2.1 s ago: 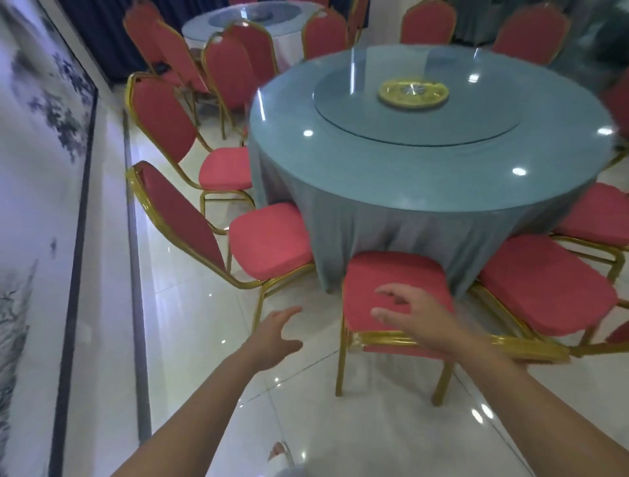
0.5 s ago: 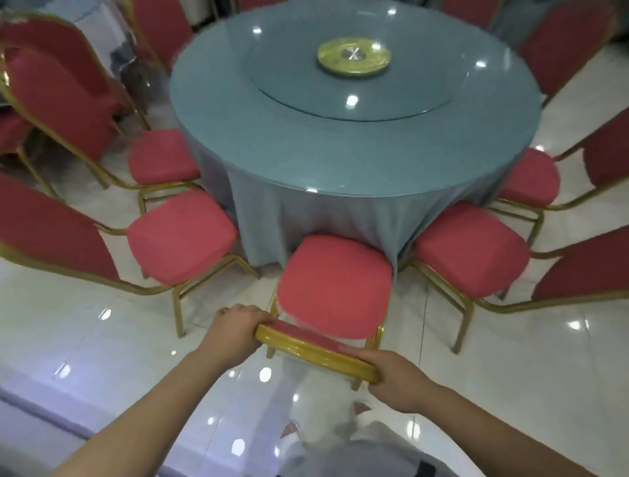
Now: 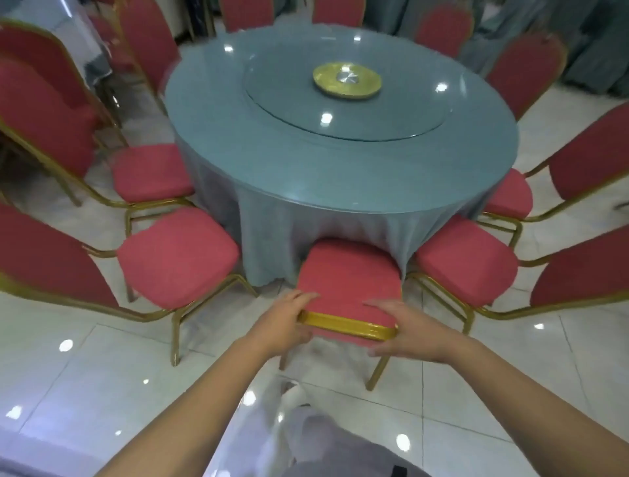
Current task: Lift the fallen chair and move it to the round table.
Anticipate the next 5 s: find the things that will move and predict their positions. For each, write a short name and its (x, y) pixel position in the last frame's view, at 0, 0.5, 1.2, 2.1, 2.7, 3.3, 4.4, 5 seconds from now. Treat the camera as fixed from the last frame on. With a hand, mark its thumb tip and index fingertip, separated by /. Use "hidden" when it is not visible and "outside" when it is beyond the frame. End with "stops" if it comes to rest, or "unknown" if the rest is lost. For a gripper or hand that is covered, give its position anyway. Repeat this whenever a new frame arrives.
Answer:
red chair with gold frame: (128, 266) (128, 266) (131, 255) (223, 263) (241, 258) (241, 258) (241, 258) hidden
red chair with gold frame: (98, 148) (98, 148) (98, 148) (98, 148) (98, 148) (66, 122) (66, 84) (24, 36)
red chair with gold frame: (54, 69) (54, 69) (54, 69) (54, 69) (54, 69) (54, 69) (54, 69) (21, 68)
left hand: (311, 333)/(319, 293) (58, 276)/(50, 235) outside (48, 209)/(58, 206) outside/(13, 143) outside (24, 48)/(35, 57) outside
right hand: (367, 352)/(362, 300) (141, 270)/(150, 250) outside (71, 256)/(78, 243) (6, 150)/(38, 144) outside (25, 92)/(35, 87) outside

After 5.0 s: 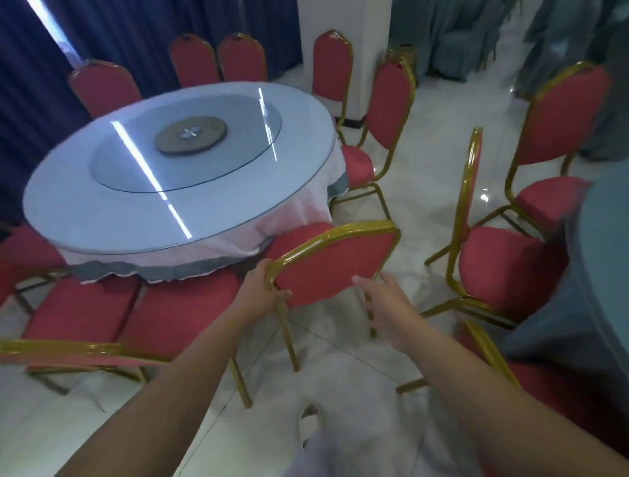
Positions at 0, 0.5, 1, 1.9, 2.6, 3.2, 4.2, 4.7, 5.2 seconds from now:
red chair with gold frame: (324, 261) (326, 256) (332, 233) (324, 252) stops
red chair with gold frame: (172, 325) (172, 325) (172, 325) (163, 325) (202, 310) (209, 310) (263, 315) stops
red chair with gold frame: (71, 325) (71, 325) (71, 325) (71, 325) (71, 325) (71, 325) (71, 325) (71, 325) (37, 291)
left hand: (291, 294)/(274, 263) (303, 263)/(304, 256) (334, 219)/(334, 214) outside/(22, 315) (100, 328)/(90, 326) (103, 333)/(93, 308) outside outside outside
right hand: (350, 278)/(364, 272) (326, 229)/(363, 236) (352, 194)/(392, 183) (71, 370)/(77, 332) (198, 300)/(187, 300) (146, 280)/(159, 282) outside outside outside

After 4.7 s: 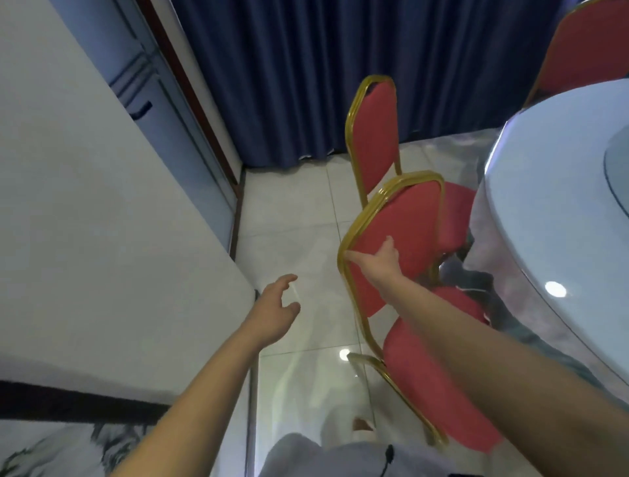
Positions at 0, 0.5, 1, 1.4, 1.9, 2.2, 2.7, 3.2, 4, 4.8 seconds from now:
red chair with gold frame: (413, 295) (428, 291) (406, 350) (390, 385) (444, 349) (448, 338) (448, 328) (449, 321) stops
red chair with gold frame: (398, 157) (398, 157) (398, 157) (398, 157) (398, 157) (398, 157) (398, 157) (398, 157) (400, 164) (409, 193)
left hand: (296, 304)/(296, 276) (309, 227)/(319, 209) (350, 241)/(384, 245) (301, 330)/(319, 328) (363, 285)/(371, 289) (372, 262)/(384, 274) (369, 243)/(396, 224) (324, 164)/(336, 146) (358, 89)/(375, 66) (373, 101)/(378, 91)
right hand: (345, 250)/(389, 236) (351, 234)/(389, 227) (313, 348)/(353, 307) outside/(346, 414) (419, 427)/(423, 428) (421, 396)/(426, 394) (389, 291)/(426, 284) (344, 174)/(358, 167) (349, 113)/(372, 101) (355, 126)/(363, 128)

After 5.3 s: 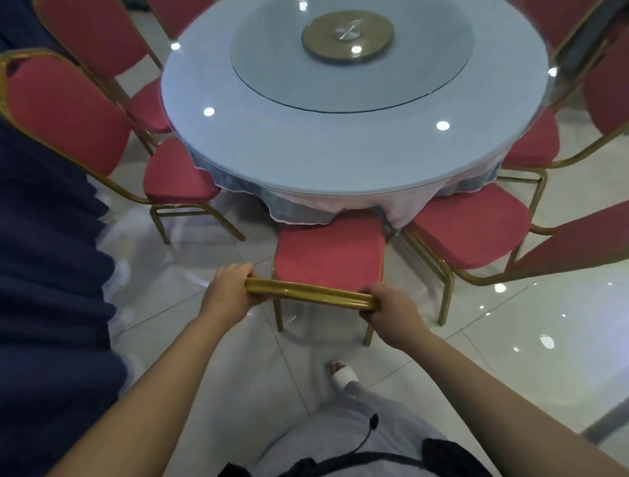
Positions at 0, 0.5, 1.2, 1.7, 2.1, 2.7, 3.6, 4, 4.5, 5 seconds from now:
red chair with gold frame: (123, 148) (123, 148) (123, 148) (123, 148) (108, 131) (132, 150) (167, 212) (177, 207) (172, 207) (172, 207)
left hand: (269, 295)/(256, 288) (187, 288)/(175, 253) (5, 228)/outside outside outside (20, 80)/(33, 54) (24, 171)/(26, 171) (36, 166)/(39, 167) (34, 124)/(50, 108) (14, 67)/(25, 57)
right hand: (359, 311)/(357, 299) (228, 243)/(239, 223) (44, 199)/(61, 186) outside/(17, 124) outside/(6, 86) outside/(26, 94) (25, 214)/(24, 210) (44, 211)/(40, 203) outside/(26, 106) (9, 63)/(30, 62)

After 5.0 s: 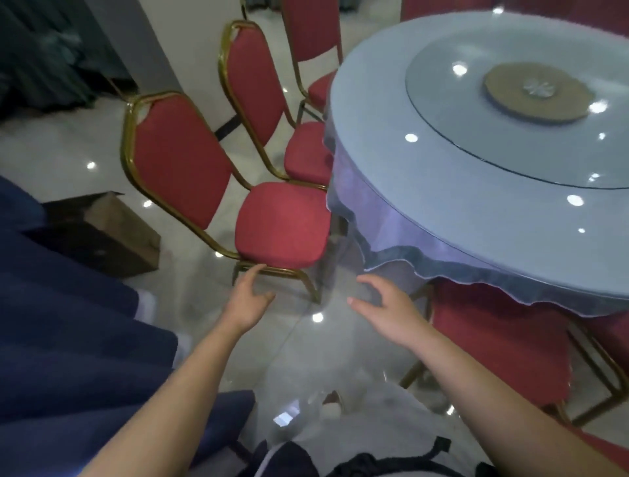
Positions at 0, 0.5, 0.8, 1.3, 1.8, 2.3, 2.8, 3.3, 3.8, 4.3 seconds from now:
red chair with gold frame: (231, 197) (231, 197) (231, 197) (233, 194) (251, 206) (286, 240) (311, 250) (336, 247) (323, 246) (323, 246)
left hand: (273, 293)/(266, 265) (166, 159)/(165, 141) (114, 115)/(115, 98) (155, 110)/(169, 81) (169, 122)/(184, 113) (188, 175)/(201, 170) (202, 189)/(218, 186) (234, 189)/(251, 185) (195, 139)/(215, 119) (175, 73)/(188, 58)
right hand: (348, 300)/(355, 278) (239, 199)/(247, 194) (174, 158)/(186, 152) (115, 126)/(159, 114) (133, 159)/(162, 144) (180, 230)/(196, 215) (220, 226)/(235, 233) (263, 227)/(272, 226) (189, 143)/(217, 135) (170, 81)/(194, 77)

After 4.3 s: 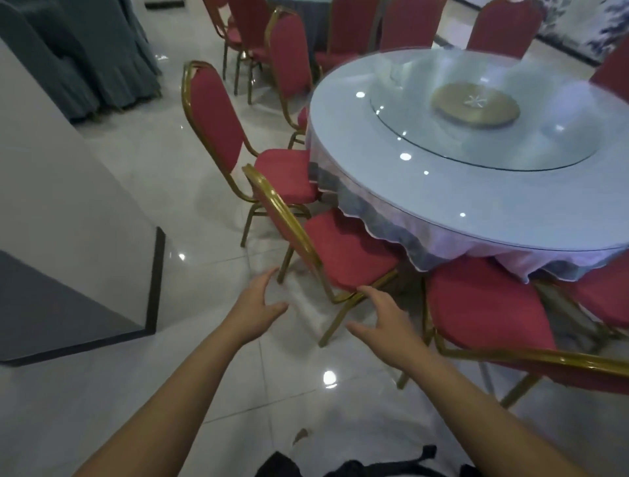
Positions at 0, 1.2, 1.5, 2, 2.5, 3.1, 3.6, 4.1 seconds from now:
red chair with gold frame: (322, 241) (316, 228) (316, 236) (330, 238) (361, 279) stops
left hand: (288, 300)/(278, 264) (251, 184)/(252, 175) (247, 191)/(244, 185) (269, 193)/(269, 190) (221, 157)/(226, 138) (162, 92)/(163, 67) (187, 72)/(197, 49) (208, 75)/(217, 78)
right hand: (346, 320)/(356, 285) (275, 211)/(284, 204) (275, 227)/(306, 231) (296, 220)/(321, 228) (242, 133)/(259, 134) (174, 85)/(196, 87) (176, 63)/(201, 70) (182, 59)/(207, 70)

